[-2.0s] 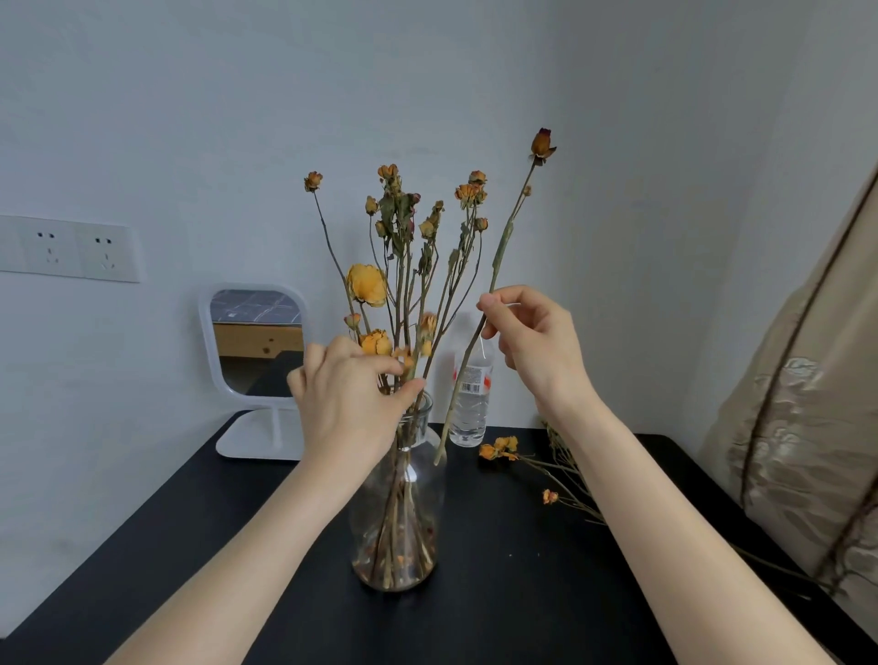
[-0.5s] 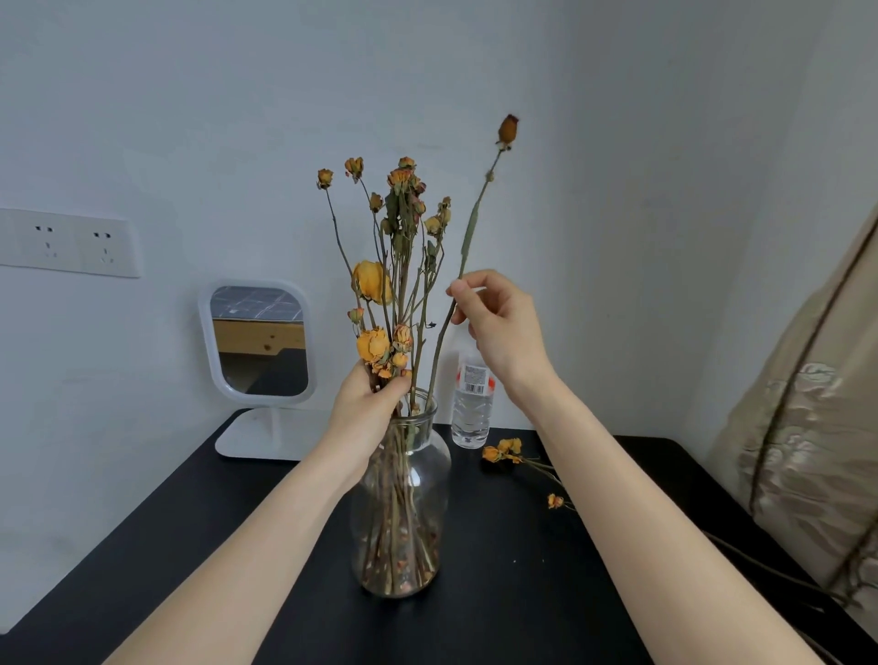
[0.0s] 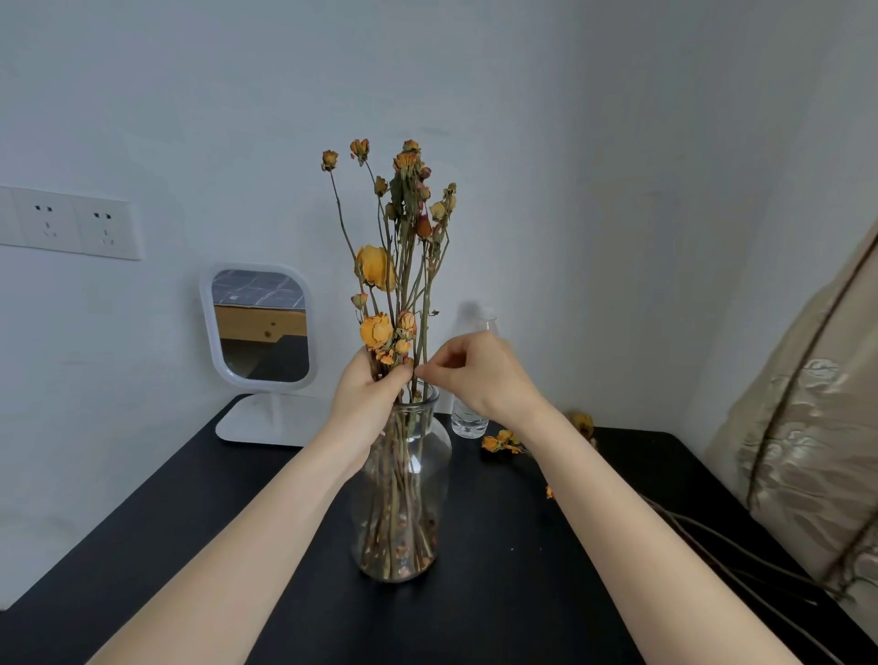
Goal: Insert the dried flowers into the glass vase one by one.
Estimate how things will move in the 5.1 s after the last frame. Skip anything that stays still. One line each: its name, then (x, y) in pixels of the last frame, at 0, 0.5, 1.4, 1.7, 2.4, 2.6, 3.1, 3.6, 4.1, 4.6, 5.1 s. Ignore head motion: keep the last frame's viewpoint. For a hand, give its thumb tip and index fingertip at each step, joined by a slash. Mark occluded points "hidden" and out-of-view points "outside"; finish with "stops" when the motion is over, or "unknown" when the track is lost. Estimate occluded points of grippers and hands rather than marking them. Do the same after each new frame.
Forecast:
dried dark red rosebud stem: (418, 373) (414, 391) stops
dried pale yellow ruffled rose: (672, 521) (672, 521) (672, 521) (690, 533) (720, 553) (712, 550) (709, 533) (722, 526) (720, 535) (719, 533) (709, 552)
small dried orange-red rose on branched stem: (620, 530) (620, 530) (620, 530) (620, 530) (620, 530) (620, 530) (620, 530) (620, 530) (620, 530) (644, 542) (603, 588)
small dried golden flower on thin stem: (513, 441) (513, 441) (513, 441) (513, 441) (632, 547) (629, 546) (626, 539) (636, 563) (640, 573) (628, 556) (563, 596)
left hand: (409, 356)/(410, 338) (408, 357)/(408, 339) (409, 412)/(366, 375) (517, 524)/(508, 494) (664, 539)/(641, 569) (656, 540)/(644, 558) (646, 528)/(641, 552) (679, 505)/(670, 505) (697, 557)/(693, 556) (677, 539)/(685, 543) (598, 585)/(617, 584)
right hand: (412, 363)/(420, 375) (414, 375)/(422, 386) (459, 392)/(458, 387) (562, 468)/(554, 464) (696, 530)/(704, 529) (687, 534)/(692, 539) (688, 523)/(687, 529) (701, 516)/(698, 521) (700, 525)/(698, 533) (697, 522)/(699, 534) (688, 541)/(691, 553)

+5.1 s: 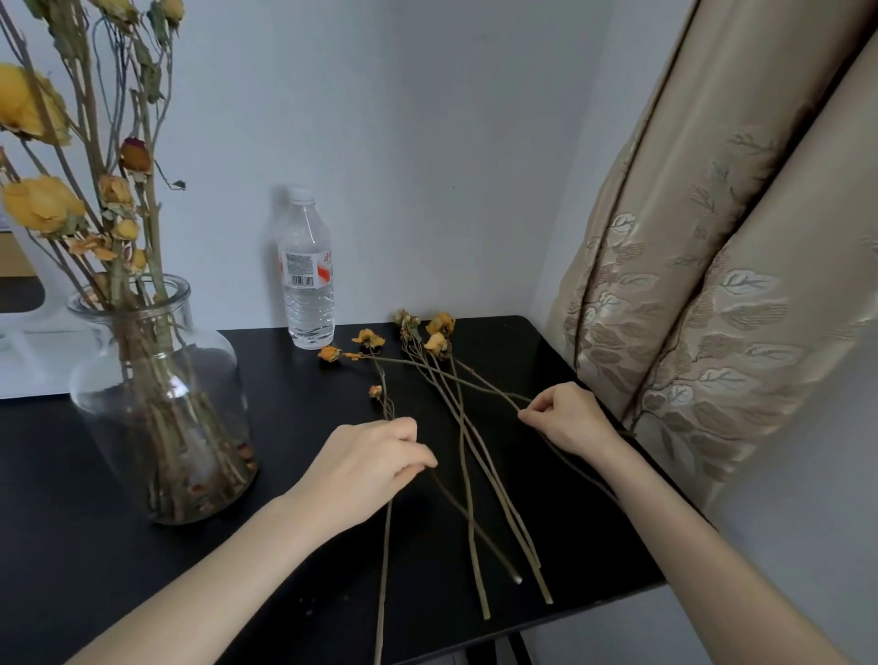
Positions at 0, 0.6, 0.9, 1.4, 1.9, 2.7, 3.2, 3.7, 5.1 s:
large dried yellow rose: (464, 459) (464, 459) (464, 459) (464, 459) (464, 459) (464, 459) (464, 459) (464, 459) (380, 385)
dried pale yellow ruffled rose: (525, 415) (510, 417) (500, 413) (503, 408) (509, 413) (522, 409) (515, 414) (511, 411) (488, 363)
small dried orange-red rose on branched stem: (431, 470) (370, 485) stops
dried orange rosebud on long stem: (480, 388) (480, 388) (480, 388) (480, 388) (472, 387) (460, 368) (445, 395) (401, 461) (332, 461)
small dried golden flower on thin stem: (391, 487) (370, 492) (363, 486) (344, 470) stops
left hand: (424, 469)/(442, 463) (390, 463)/(359, 479) (379, 458)/(357, 484) (439, 391)/(428, 402) (449, 372)/(442, 388) (395, 313)/(410, 330) (433, 339)/(442, 362) (408, 396)/(404, 413) (399, 341)/(403, 373)
right hand: (517, 409)/(520, 419) (503, 409)/(509, 414) (497, 406)/(500, 415) (496, 401)/(502, 407) (499, 408)/(503, 414) (510, 403)/(518, 424) (504, 409)/(509, 426) (499, 404)/(501, 422) (484, 335)/(473, 348)

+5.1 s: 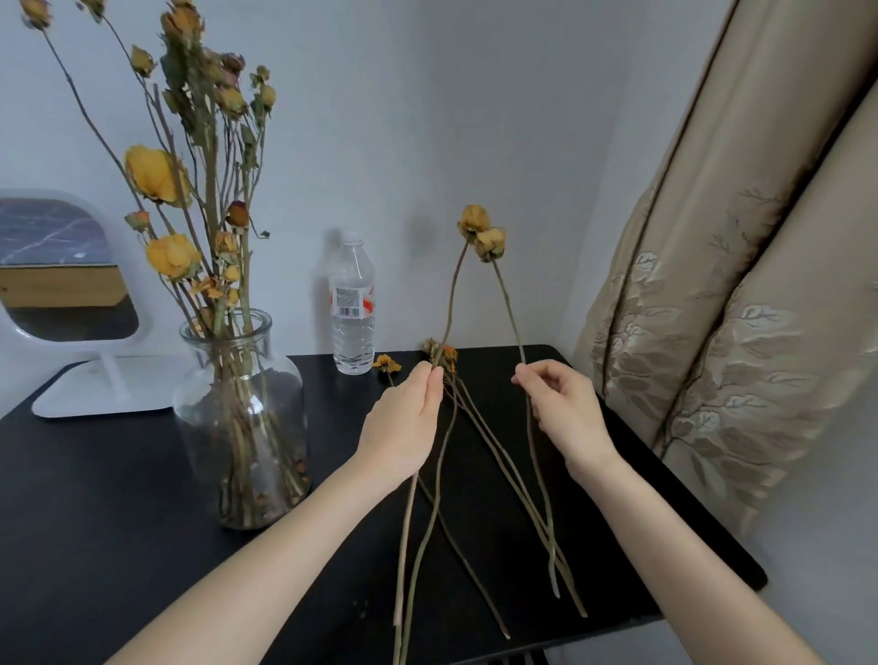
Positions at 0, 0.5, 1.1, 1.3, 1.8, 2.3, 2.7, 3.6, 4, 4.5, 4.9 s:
large dried yellow rose: (429, 404) (327, 331) outside outside (100, 60) (185, 238) (185, 236) (165, 280) stops
dried pale yellow ruffled rose: (525, 387) (478, 356) (385, 165) (362, 159) (364, 194) (353, 211) (342, 222) (352, 195) (360, 101) (274, 123) (248, 243)
left hand: (443, 367)/(446, 396) (351, 291)/(364, 332) outside/(88, 19) outside/(92, 43) (151, 120)/(184, 177) (210, 266)/(224, 308) (189, 216)/(217, 240) (286, 302)/(210, 270) (231, 290)/(221, 266) stops
right hand: (519, 362)/(509, 373) (468, 317)/(455, 341) (382, 134)/(354, 158) (357, 130)/(329, 153) (363, 164)/(335, 189) (349, 182)/(323, 208) (336, 194)/(310, 220) (349, 167)/(321, 192) (362, 77)/(333, 96) (267, 102)/(246, 134) (218, 228)/(235, 254)

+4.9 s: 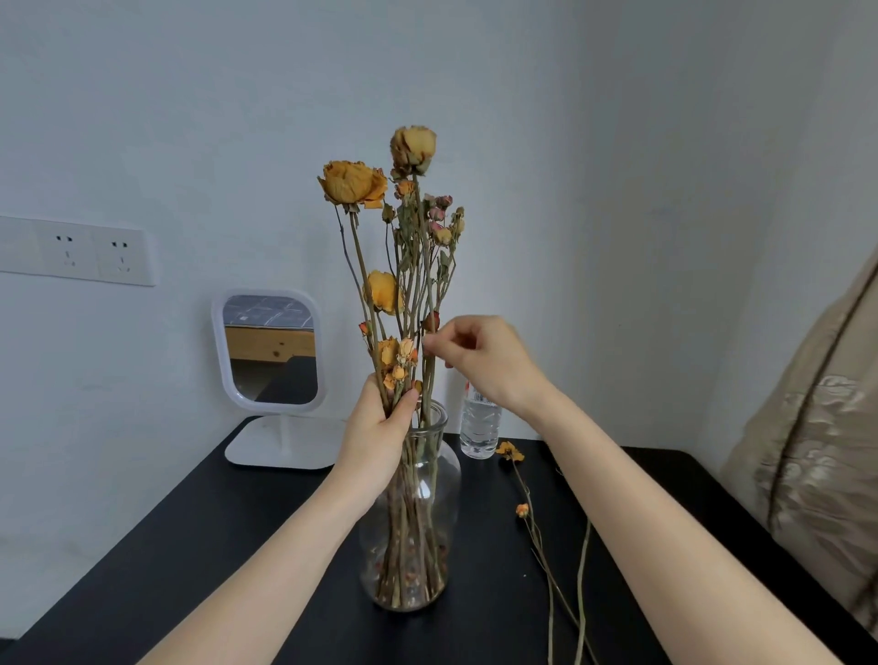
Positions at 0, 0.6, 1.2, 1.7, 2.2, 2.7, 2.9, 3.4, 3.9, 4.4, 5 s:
dried pale yellow ruffled rose: (432, 343) (445, 358) (448, 372) (436, 397) stops
small dried orange-red rose on branched stem: (556, 583) (556, 583) (556, 583) (556, 583) (556, 583) (556, 583) (584, 616) (574, 616) (576, 617) (535, 632) (537, 619)
dried orange rosebud on long stem: (584, 551) (584, 551) (584, 551) (584, 551) (584, 551) (601, 602) (617, 599) (648, 577) (667, 584) (663, 592) (644, 579)
small dried golden flower on thin stem: (547, 568) (547, 568) (547, 568) (547, 568) (547, 568) (547, 568) (559, 609) (556, 603) (579, 608) (541, 621) (518, 556)
left hand: (415, 383)/(408, 367) (415, 382)/(410, 365) (420, 382)/(406, 366) (469, 567)/(458, 540) (562, 575)/(545, 588) (557, 558)/(542, 583) (554, 554)/(537, 579) (543, 547)/(535, 568) (542, 544)/(533, 558) (512, 565)/(510, 564) (525, 533)/(514, 561)
right hand: (422, 335)/(427, 354) (430, 318)/(431, 339) (443, 346)/(446, 353) (508, 443)/(503, 451) (602, 572)/(608, 583) (577, 570)/(579, 590) (586, 564)/(591, 581) (610, 532)/(610, 538) (626, 531)/(626, 539) (617, 535)/(621, 545) (602, 526)/(604, 533)

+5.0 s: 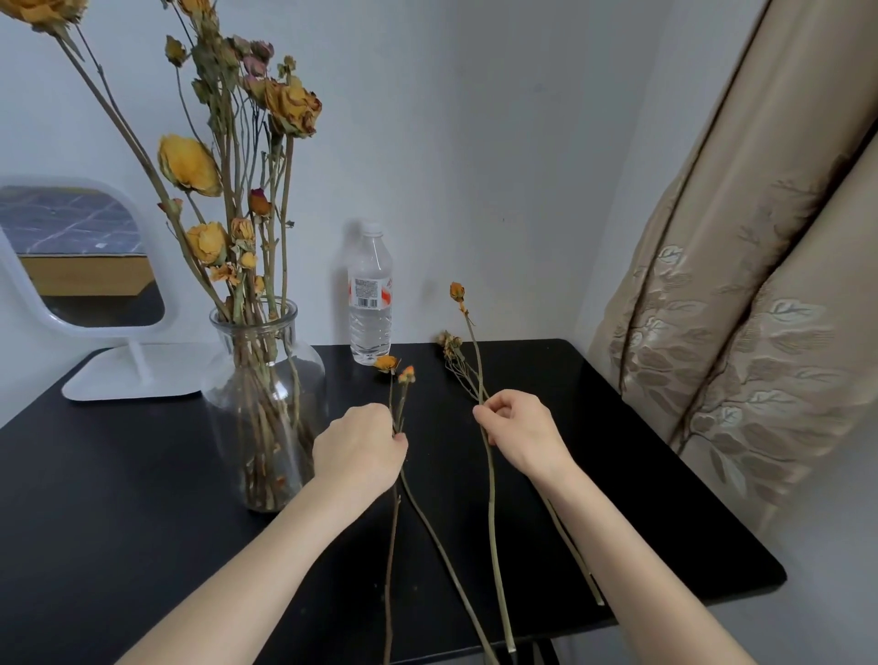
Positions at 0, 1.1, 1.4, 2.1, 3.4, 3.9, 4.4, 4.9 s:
small dried orange-red rose on branched stem: (398, 491) outside (168, 149) (246, 307) (256, 339) stops
dried orange rosebud on long stem: (487, 439) (401, 285) (393, 292) (371, 309) (349, 45) (304, 76) (259, 200) (276, 175)
left hand: (400, 421)/(386, 447) outside (166, 71)/(166, 79) (259, 264)/(248, 266) (280, 354)/(261, 311) (271, 355)/(272, 320) stops
right hand: (472, 405)/(473, 411) (408, 268)/(403, 285) (399, 276)/(397, 293) (382, 291)/(376, 307) (374, 51)/(353, 61) (314, 83)/(296, 95) (252, 192)/(255, 219) (270, 158)/(270, 192)

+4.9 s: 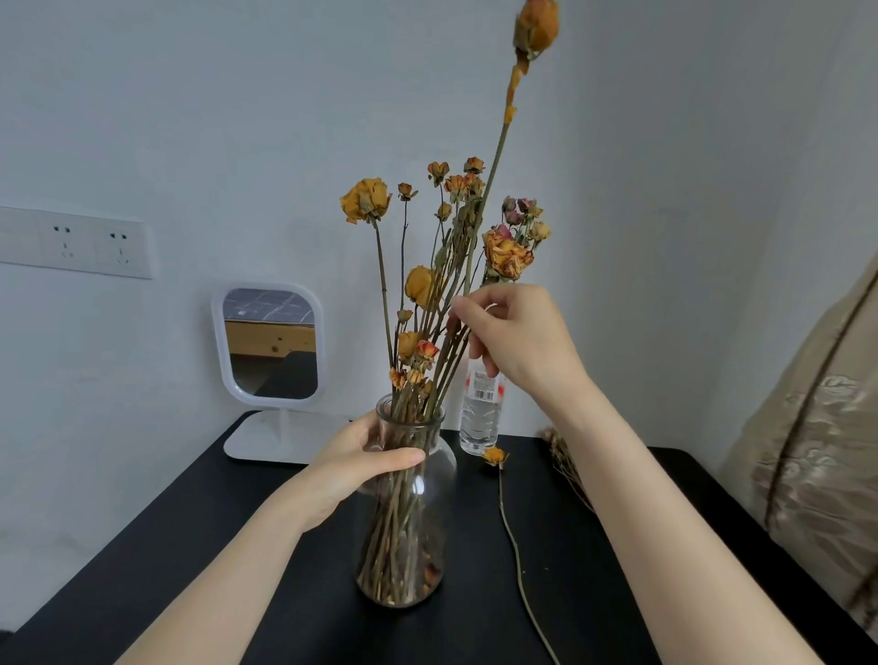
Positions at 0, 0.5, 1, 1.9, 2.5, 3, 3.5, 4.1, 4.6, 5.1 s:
dried orange rosebud on long stem: (462, 304) (450, 344) (452, 355) (433, 381) stops
small dried golden flower on thin stem: (516, 548) (516, 548) (516, 548) (516, 548) (527, 615) (519, 606) stops
dried stems with small greenish buds: (580, 494) (580, 494) (580, 494) (580, 494) (720, 606) (724, 604) (712, 599) (699, 607) (694, 598) (716, 602)
left hand: (425, 448)/(417, 414) (426, 448)/(418, 414) (427, 451)/(420, 416) (547, 579)/(524, 576) (520, 560)/(502, 567) stops
right hand: (457, 290)/(451, 316) (441, 330)/(444, 351) (442, 340)/(443, 359) (638, 568)/(657, 555) (647, 575)/(665, 586) (664, 564)/(672, 578) (659, 560)/(669, 569) (635, 576)/(649, 583) (627, 564)/(628, 591) (637, 568)/(667, 601)

